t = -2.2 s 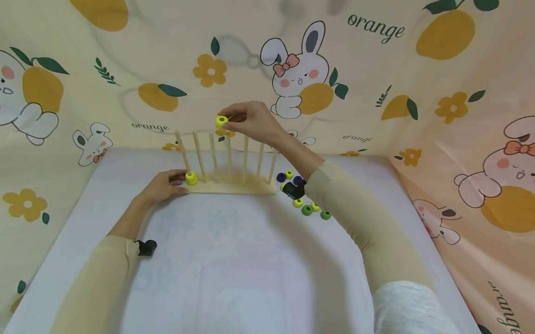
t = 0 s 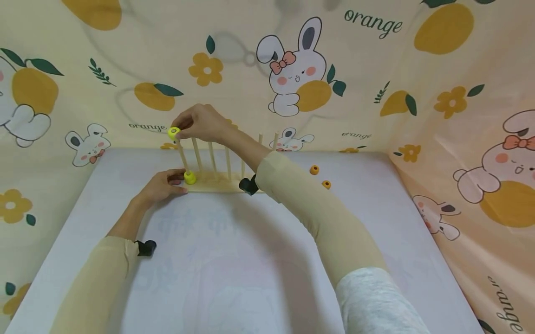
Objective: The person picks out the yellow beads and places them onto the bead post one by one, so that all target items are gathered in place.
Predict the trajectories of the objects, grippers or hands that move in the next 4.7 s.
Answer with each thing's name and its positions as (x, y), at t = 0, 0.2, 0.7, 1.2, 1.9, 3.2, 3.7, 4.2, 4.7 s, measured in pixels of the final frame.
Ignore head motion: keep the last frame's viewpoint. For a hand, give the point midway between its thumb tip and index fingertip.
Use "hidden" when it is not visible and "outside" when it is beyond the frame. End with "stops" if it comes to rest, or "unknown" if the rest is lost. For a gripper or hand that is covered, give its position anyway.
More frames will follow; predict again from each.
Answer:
yellow bead: (174, 133) (174, 134) (188, 171) stops
right hand: (179, 134) (180, 133) (182, 123) (204, 113) (248, 109) (295, 137) (301, 153) (300, 162) (295, 168)

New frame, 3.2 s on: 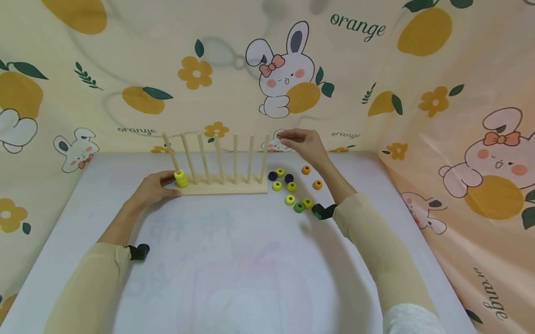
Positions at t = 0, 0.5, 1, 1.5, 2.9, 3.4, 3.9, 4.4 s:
yellow bead: (281, 172) (281, 172) (281, 172) (280, 172) (284, 159) (286, 147) (283, 137) (276, 125)
right hand: (285, 138) (292, 153) (292, 163) (286, 168) (289, 159) (291, 147) (289, 136) (282, 123)

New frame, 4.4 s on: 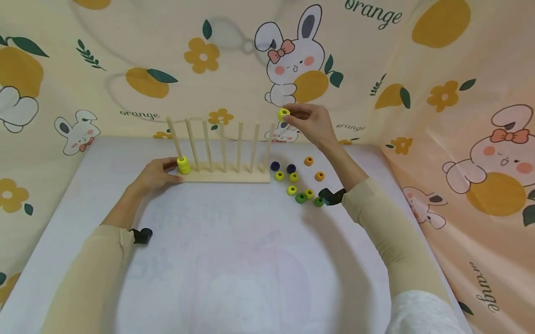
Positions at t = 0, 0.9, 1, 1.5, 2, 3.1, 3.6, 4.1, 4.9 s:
yellow bead: (283, 114) (248, 104) (244, 104) (228, 105) (210, 108) (174, 110) (167, 114) (168, 120) (181, 158)
right hand: (288, 113) (252, 105) (249, 104) (232, 105) (215, 107) (179, 111) (171, 114) (173, 119) (177, 111)

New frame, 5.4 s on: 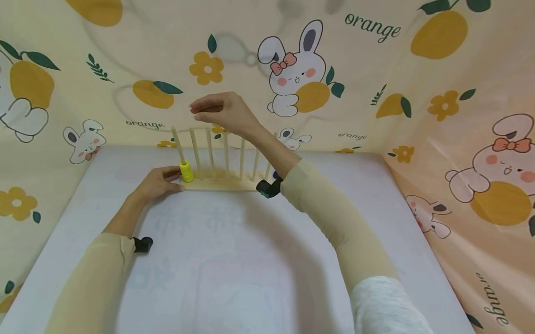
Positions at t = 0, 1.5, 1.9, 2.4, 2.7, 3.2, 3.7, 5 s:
right hand: (199, 112) (281, 132) (294, 145) (308, 162) (317, 172) (323, 189) (319, 199) (316, 196)

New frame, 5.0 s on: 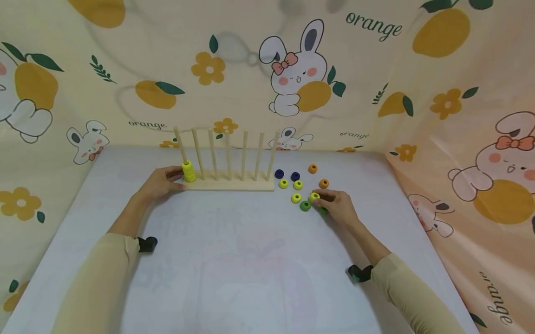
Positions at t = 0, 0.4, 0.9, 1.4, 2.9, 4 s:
yellow bead: (314, 198) (316, 188) (316, 180) (312, 167) (286, 133) (252, 122)
right hand: (318, 196) (320, 187) (320, 179) (316, 167) (292, 133) (257, 123)

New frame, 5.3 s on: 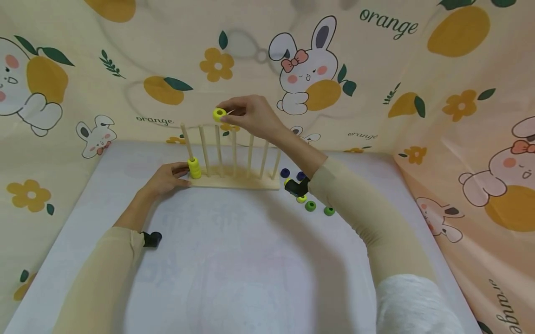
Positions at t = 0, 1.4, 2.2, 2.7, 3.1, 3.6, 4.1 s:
yellow bead: (220, 114) (184, 118) (181, 126) (192, 158) stops
right hand: (224, 115) (190, 118) (188, 124) (191, 118) (200, 113) (225, 119) (247, 131)

